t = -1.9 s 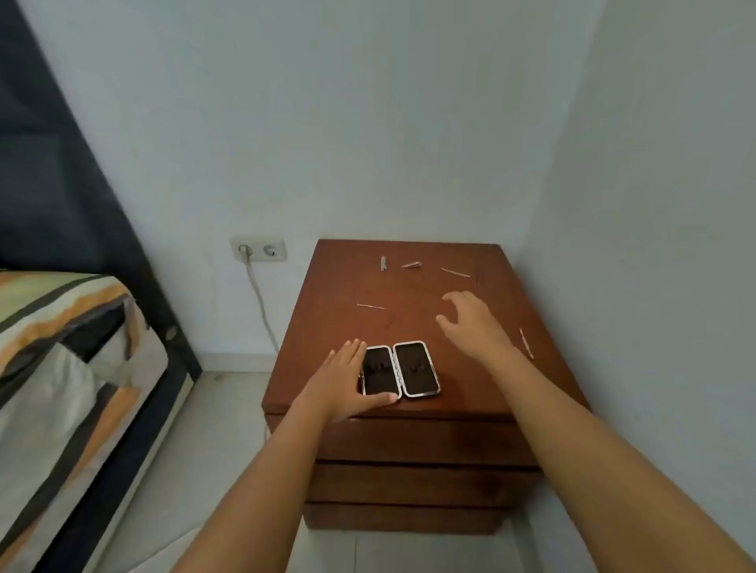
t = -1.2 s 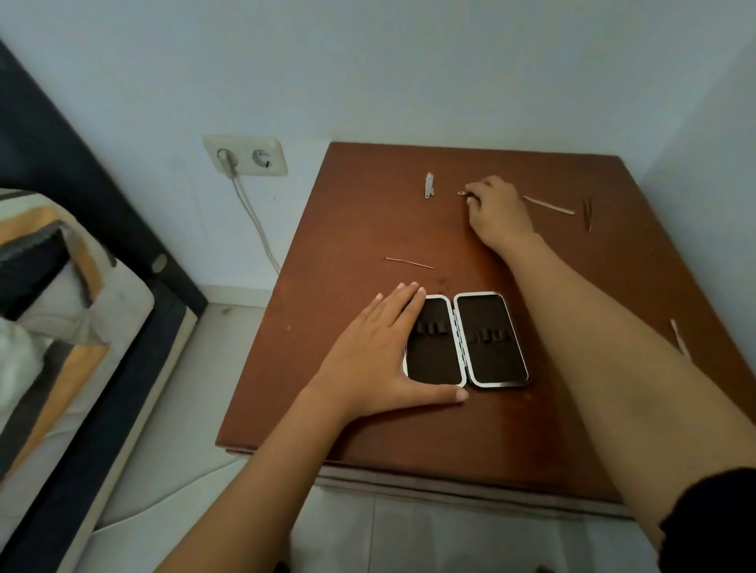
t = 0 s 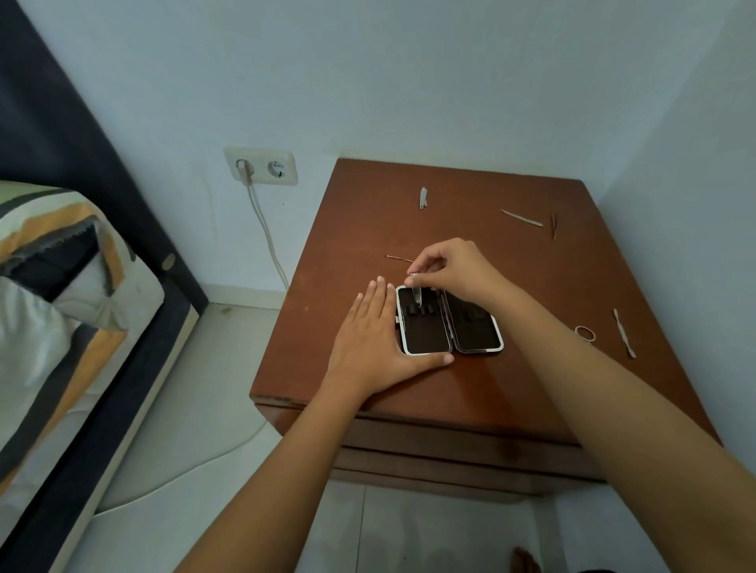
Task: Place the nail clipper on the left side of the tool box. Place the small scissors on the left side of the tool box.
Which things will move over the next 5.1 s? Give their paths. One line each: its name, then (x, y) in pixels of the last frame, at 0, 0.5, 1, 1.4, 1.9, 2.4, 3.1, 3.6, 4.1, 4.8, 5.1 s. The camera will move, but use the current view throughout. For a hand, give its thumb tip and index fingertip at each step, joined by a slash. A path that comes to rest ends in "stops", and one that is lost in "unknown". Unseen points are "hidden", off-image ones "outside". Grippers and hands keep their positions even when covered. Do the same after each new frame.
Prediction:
slanted silver nail clipper: (423, 197) (423, 197) (422, 195) (423, 222) (439, 264) (433, 302) stops
small silver scissors: (580, 332) (580, 332) (580, 332) (580, 332) (580, 332) (580, 332) (567, 328) (544, 325) (447, 345) (426, 325) (425, 320)
left hand: (453, 355)/(394, 274) (452, 355)/(391, 274) (450, 353)/(390, 270) (454, 352)/(394, 273) (452, 352)/(395, 276) (449, 350)/(401, 274) (450, 355)/(401, 277) (445, 353)/(405, 281) (425, 346)/(403, 295) (417, 350)/(403, 298) (416, 349)/(404, 298)
right hand: (404, 283)/(408, 277) (418, 258)/(416, 260) (410, 198)/(421, 190) (434, 229)/(427, 224) (437, 262)/(438, 248) (423, 295)/(425, 286) (574, 324)/(570, 320) (552, 329)/(549, 342) (456, 348)/(475, 376) (441, 348)/(433, 336) (437, 348)/(428, 326)

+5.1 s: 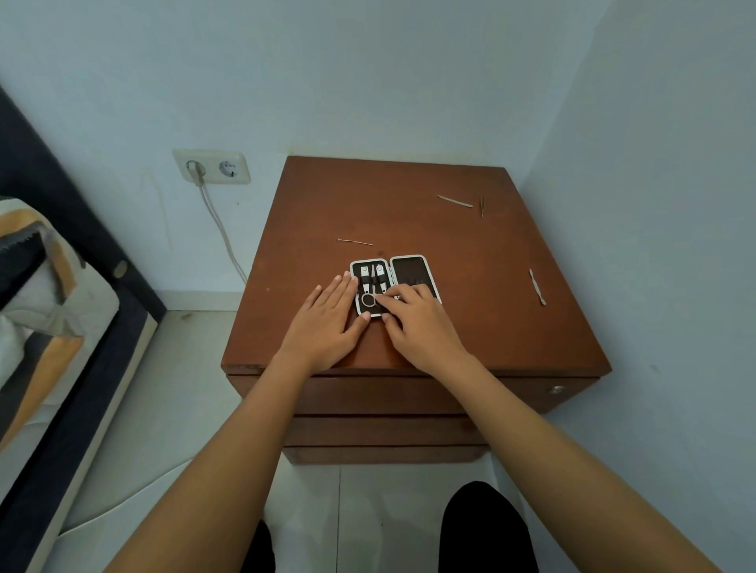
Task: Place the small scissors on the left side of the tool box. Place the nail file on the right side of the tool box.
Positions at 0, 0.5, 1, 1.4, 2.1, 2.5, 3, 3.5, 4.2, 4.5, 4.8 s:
metal tweezers: (482, 207) (482, 207) (470, 242) (454, 255) (412, 273) (412, 277) (413, 285) stops
flat metal nail file: (456, 202) (456, 202) (456, 202) (456, 202) (456, 202) (456, 202) (453, 200) (453, 262) (459, 286) stops
right hand: (386, 311)/(377, 294) (457, 224)/(479, 204) (478, 248)/(475, 244) (449, 262)/(457, 239) (407, 273)/(406, 247) (414, 285)/(411, 261) (441, 215)/(462, 199) (462, 271)/(458, 266) (466, 287)/(472, 289) stops

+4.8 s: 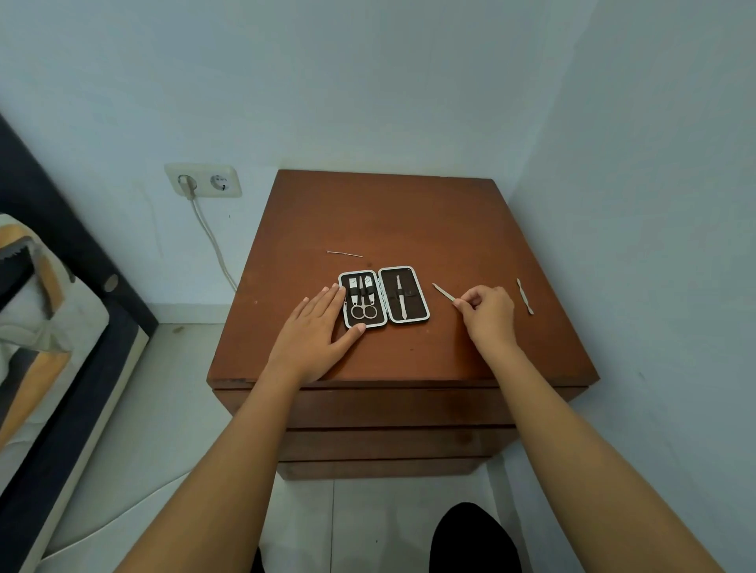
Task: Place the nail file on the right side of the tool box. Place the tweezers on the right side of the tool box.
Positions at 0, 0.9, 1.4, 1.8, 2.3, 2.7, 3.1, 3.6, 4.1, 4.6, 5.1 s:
flat metal nail file: (450, 297) (451, 296) (450, 297) (449, 297) (436, 297) (399, 313) (394, 306) (391, 299) stops
double-ended metal cuticle pusher: (524, 297) (524, 297) (524, 297) (524, 297) (524, 297) (524, 297) (524, 297) (524, 297) (523, 297) (451, 314) (425, 312)
right hand: (458, 299)/(459, 302) (459, 297)/(460, 303) (459, 298)/(457, 303) (459, 297)/(458, 301) (446, 303)/(440, 302) (405, 313)/(400, 309) (396, 321)/(400, 297) (417, 311)/(417, 296) (527, 303)/(530, 310) (458, 313)/(455, 315) (436, 314)/(429, 307)

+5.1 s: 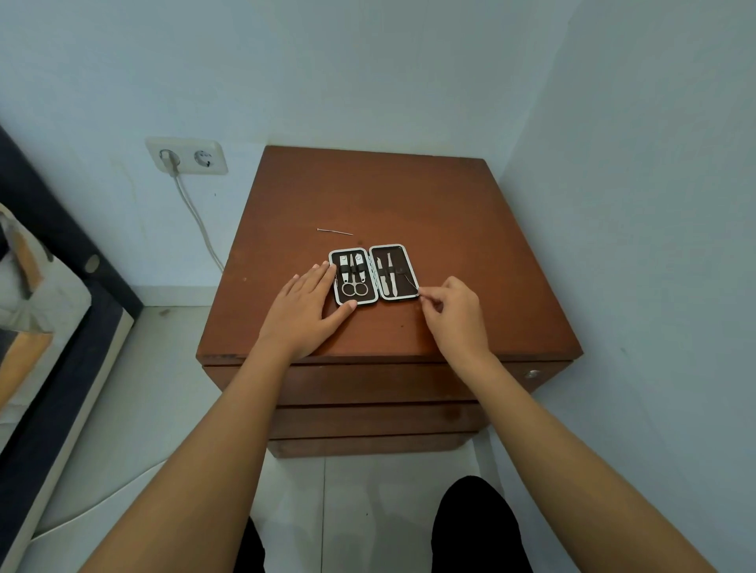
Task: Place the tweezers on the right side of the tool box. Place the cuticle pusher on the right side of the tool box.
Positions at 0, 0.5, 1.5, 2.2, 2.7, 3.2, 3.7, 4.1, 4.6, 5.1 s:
double-ended metal cuticle pusher: (416, 288) (406, 273) stops
thin metal ear pick: (335, 232) (335, 232) (335, 232) (344, 215) (408, 269) (407, 285) (402, 281) (401, 281) (398, 280) (396, 271)
right hand: (427, 291)/(420, 284) (404, 292)/(410, 275) (383, 237)/(379, 238) (353, 219)/(353, 228) (415, 276)/(408, 271) (415, 288)/(409, 289) (400, 292)/(406, 283) (397, 296)/(404, 280) (399, 306)/(401, 290) (398, 294)/(403, 272)

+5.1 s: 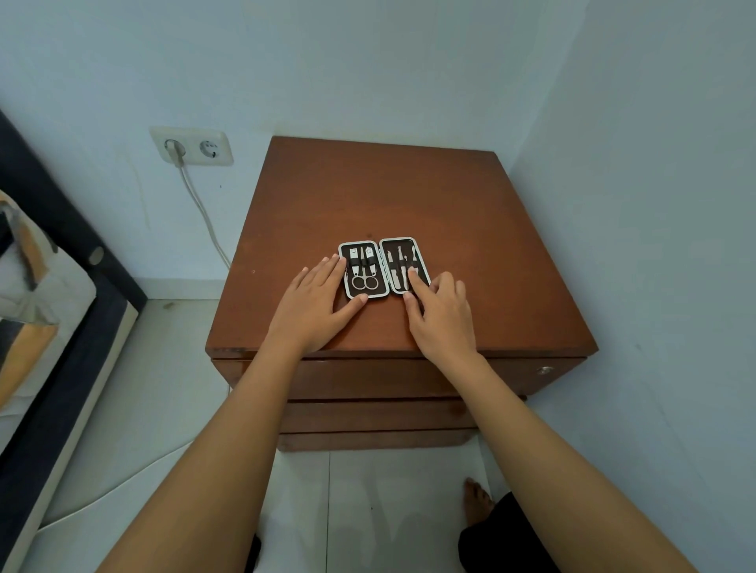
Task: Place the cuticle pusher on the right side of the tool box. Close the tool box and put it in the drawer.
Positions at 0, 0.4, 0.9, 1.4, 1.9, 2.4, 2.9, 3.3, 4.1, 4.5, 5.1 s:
checkered manicure case: (384, 268) (384, 268) (384, 267) (413, 262) (411, 273) (411, 272) (412, 275) (412, 275) (412, 275) (412, 275) (413, 302)
brown wooden drawer: (387, 378) (387, 378) (387, 378) (387, 378) (387, 378) (387, 378) (399, 380) (404, 432) (423, 566) stops
left hand: (363, 293)/(343, 250) (364, 293)/(343, 251) (371, 291)/(344, 238) (398, 291)/(377, 266) (397, 276)/(370, 253) (388, 279)/(369, 260) (219, 349)/(216, 342) (203, 414)/(203, 403) (171, 520)/(140, 486) (348, 329)/(317, 282) (354, 307)/(332, 269)
right hand: (410, 288)/(415, 266) (413, 288)/(415, 269) (432, 279)/(433, 290) (450, 235)/(444, 233) (431, 275)/(436, 262) (441, 284)/(445, 268) (579, 358)/(582, 350) (603, 409)/(599, 400) (656, 512)/(669, 479) (456, 332)/(470, 279) (390, 316)/(394, 270)

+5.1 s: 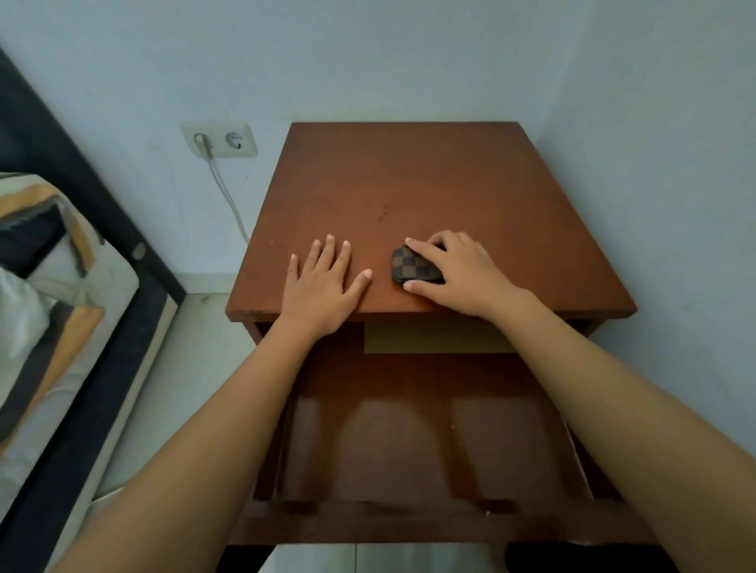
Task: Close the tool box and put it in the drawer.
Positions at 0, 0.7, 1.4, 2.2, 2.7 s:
checkered manicure case: (429, 265) (425, 409) (446, 487) (446, 487) hidden
brown wooden drawer: (437, 526) (437, 526) (447, 527) (432, 428) (423, 362)
left hand: (368, 270)/(347, 236) (359, 294)/(340, 261) (392, 505)/(387, 454) (375, 424)/(380, 395) (374, 341)/(359, 301)
right hand: (405, 277)/(408, 233) (407, 432)/(404, 377) (464, 513)/(462, 470) (471, 421)/(469, 399) (458, 341)/(465, 305)

